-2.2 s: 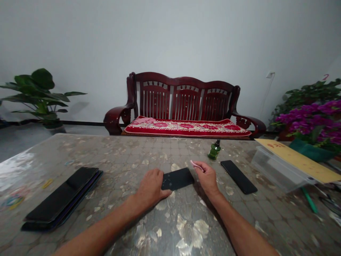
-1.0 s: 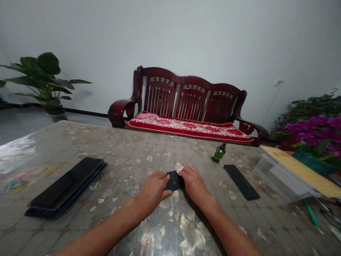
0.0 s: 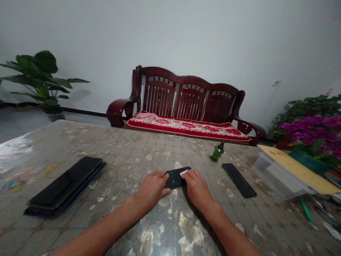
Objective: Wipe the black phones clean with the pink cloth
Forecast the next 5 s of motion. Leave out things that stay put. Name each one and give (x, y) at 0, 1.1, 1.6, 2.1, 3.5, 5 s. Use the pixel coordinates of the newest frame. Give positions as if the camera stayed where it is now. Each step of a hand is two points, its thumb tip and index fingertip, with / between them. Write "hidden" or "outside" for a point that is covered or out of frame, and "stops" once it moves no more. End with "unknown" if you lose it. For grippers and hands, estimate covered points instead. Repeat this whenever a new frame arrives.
small pink cloth: (184, 174) (187, 177) (189, 176) (192, 170) (197, 167) (188, 169)
left hand: (168, 192)/(169, 180) (168, 191)/(169, 181) (167, 191)/(169, 180) (170, 183)/(169, 179) (169, 183)/(173, 178) (173, 185)/(176, 169)
right hand: (186, 180)/(179, 176) (190, 183)/(183, 181) (192, 182)/(184, 179) (196, 175)/(188, 171) (196, 164)/(193, 164) (196, 182)/(188, 174)

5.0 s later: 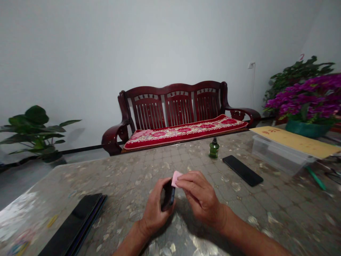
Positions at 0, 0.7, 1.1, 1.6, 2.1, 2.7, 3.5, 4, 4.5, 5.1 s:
black phone: (168, 194) (170, 194) (174, 194) (174, 193) (180, 190) (179, 190) (182, 185) (185, 184) stops
small pink cloth: (176, 179) (181, 173) (184, 177) (185, 180) (188, 177) (187, 178) (185, 177) (186, 175) (184, 176) (181, 179)
left hand: (173, 198)/(172, 181) (175, 202)/(173, 181) (186, 220)/(182, 184) (193, 200)/(183, 185) (195, 195)/(186, 179) (170, 204)/(175, 197) (173, 198)/(179, 194) (176, 196)/(182, 191) stops
right hand: (188, 190)/(175, 185) (190, 184)/(178, 179) (190, 181)/(182, 182) (189, 186)/(183, 187) (194, 178)/(188, 181) (190, 179)/(187, 182) (188, 178)/(185, 182) (188, 175)/(185, 178) (188, 176)/(183, 178) (184, 181)/(179, 183)

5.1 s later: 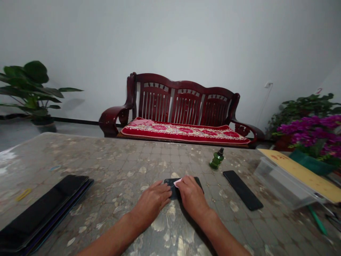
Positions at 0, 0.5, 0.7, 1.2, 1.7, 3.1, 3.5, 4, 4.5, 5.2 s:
small pink cloth: (177, 183) (177, 185) (187, 179) (187, 180) (186, 181) (181, 186) (178, 189) (178, 188) (180, 187) (182, 185)
right hand: (181, 186)/(175, 186) (181, 188)/(175, 188) (190, 182)/(184, 183) (190, 184)/(184, 184) (189, 186)/(183, 185) (186, 191)/(179, 191) (182, 194)/(176, 194) (182, 195)/(175, 194) (184, 192)/(178, 192) (185, 189)/(180, 190)

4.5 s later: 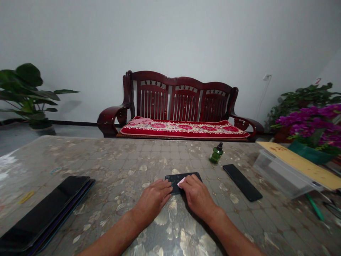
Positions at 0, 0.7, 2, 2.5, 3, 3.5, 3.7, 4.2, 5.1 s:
small pink cloth: (181, 182) (182, 181) (183, 179) (185, 177) (185, 176) (185, 175) (179, 180) (180, 179) (182, 175)
right hand: (185, 187)/(178, 187) (186, 184)/(180, 185) (186, 184)/(180, 183) (188, 181)/(182, 181) (188, 180)/(182, 180) (188, 179)/(182, 179) (183, 184)/(177, 185) (183, 182)/(178, 184) (184, 179)/(179, 180)

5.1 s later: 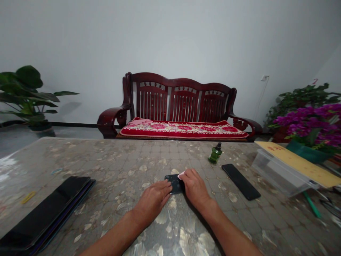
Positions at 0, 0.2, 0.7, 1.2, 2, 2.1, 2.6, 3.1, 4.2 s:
black phone: (183, 183) (183, 183) (183, 183) (184, 183) (183, 183) (183, 184) (182, 183) (175, 182) (176, 186)
small pink cloth: (181, 175) (177, 178) (178, 180) (177, 181) (189, 174) (183, 178) (184, 174) (183, 174) (173, 182)
left hand: (168, 194)/(174, 190) (168, 194)/(174, 190) (168, 195)/(174, 190) (168, 194)/(174, 190) (168, 194)/(173, 191) (168, 193)/(172, 193) (171, 194)/(172, 185) (171, 198)/(165, 189) (171, 208)/(172, 206)
right hand: (184, 179)/(178, 180) (180, 181)/(175, 183) (181, 183)/(176, 184) (181, 185)/(175, 185) (192, 177)/(187, 177) (188, 181)/(182, 181) (187, 177)/(182, 177) (188, 175)/(181, 175) (178, 184)/(170, 187)

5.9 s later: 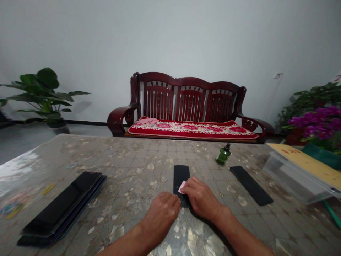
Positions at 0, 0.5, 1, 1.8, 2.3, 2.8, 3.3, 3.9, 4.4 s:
small pink cloth: (182, 187) (182, 189) (182, 190) (181, 190) (182, 193) (183, 197) (187, 198) (186, 180) (182, 184)
left hand: (175, 207)/(177, 209) (176, 207)/(177, 210) (177, 207)/(176, 210) (172, 177)/(181, 174) (171, 177)/(181, 175) (171, 177)/(181, 174) (170, 177)/(181, 174) (176, 181)/(182, 175) (179, 192)/(183, 169)
right hand: (187, 191)/(180, 194) (186, 193)/(180, 196) (187, 194)/(181, 198) (187, 195)/(180, 198) (189, 197)/(181, 202) (190, 200)/(183, 206) (194, 196)/(187, 202) (189, 182)/(184, 185) (186, 185)/(181, 190)

